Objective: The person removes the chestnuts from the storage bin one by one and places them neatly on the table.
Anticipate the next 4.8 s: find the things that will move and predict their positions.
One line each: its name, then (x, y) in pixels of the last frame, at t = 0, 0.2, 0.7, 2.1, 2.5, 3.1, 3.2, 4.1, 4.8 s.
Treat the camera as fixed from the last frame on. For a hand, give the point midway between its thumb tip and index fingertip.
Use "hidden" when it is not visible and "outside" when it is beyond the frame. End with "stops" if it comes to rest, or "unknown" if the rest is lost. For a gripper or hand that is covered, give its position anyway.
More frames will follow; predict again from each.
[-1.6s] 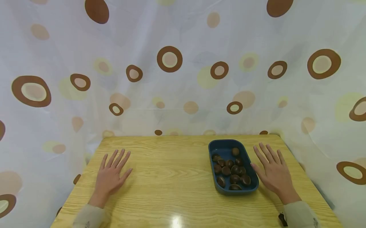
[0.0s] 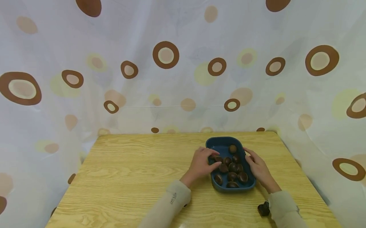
brown chestnut: (224, 168) (224, 168) (224, 168) (224, 168) (225, 167) (225, 163) (225, 163) (221, 157) (201, 147)
left hand: (223, 156) (225, 159) (227, 162) (228, 166) (229, 164) (230, 161) (230, 160) (227, 154) (207, 146)

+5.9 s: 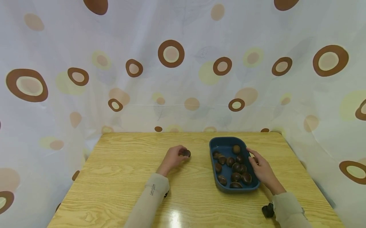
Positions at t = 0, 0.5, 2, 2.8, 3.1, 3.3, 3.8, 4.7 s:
left hand: (192, 152) (191, 154) (227, 159) (243, 171) (242, 173) (240, 174) (241, 175) (243, 171)

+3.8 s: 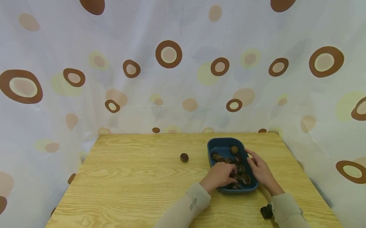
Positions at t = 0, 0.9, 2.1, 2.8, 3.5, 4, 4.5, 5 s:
brown chestnut: (234, 178) (235, 174) (221, 155) (194, 148) (171, 150) (171, 153) (173, 155) (174, 156)
left hand: (239, 175) (241, 171) (225, 154) (199, 147) (177, 149) (176, 153) (179, 154) (180, 155)

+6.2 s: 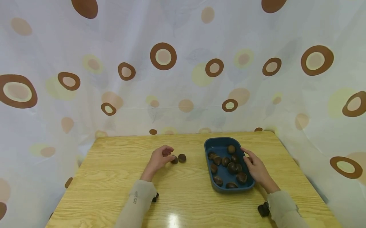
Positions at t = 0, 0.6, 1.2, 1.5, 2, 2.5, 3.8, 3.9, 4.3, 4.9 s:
brown chestnut: (232, 167) (232, 167) (232, 167) (232, 167) (232, 167) (225, 168) (222, 159) (221, 158) (215, 154) (203, 151)
left hand: (179, 152) (201, 151) (228, 159) (229, 160) (231, 165) (232, 167) (233, 160) (232, 158) (227, 154) (212, 149)

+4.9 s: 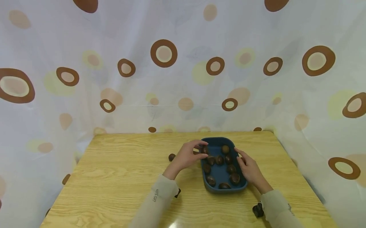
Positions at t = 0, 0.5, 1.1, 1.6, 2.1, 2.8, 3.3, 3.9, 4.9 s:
brown chestnut: (203, 149) (191, 147) (175, 151) (164, 152) (161, 154) (163, 157) (162, 157) (159, 158) hidden
left hand: (211, 148) (199, 145) (183, 148) (172, 150) (168, 152) (169, 154) (168, 153) (165, 154) (174, 147)

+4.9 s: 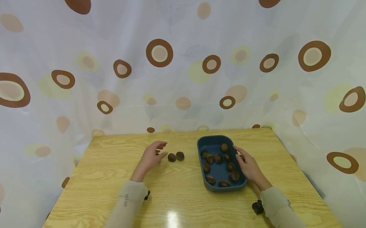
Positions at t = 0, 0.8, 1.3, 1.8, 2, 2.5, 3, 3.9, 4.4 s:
left hand: (172, 146) (211, 153) (229, 163) (236, 166) (237, 168) (239, 174) (239, 177) (240, 176) (239, 169)

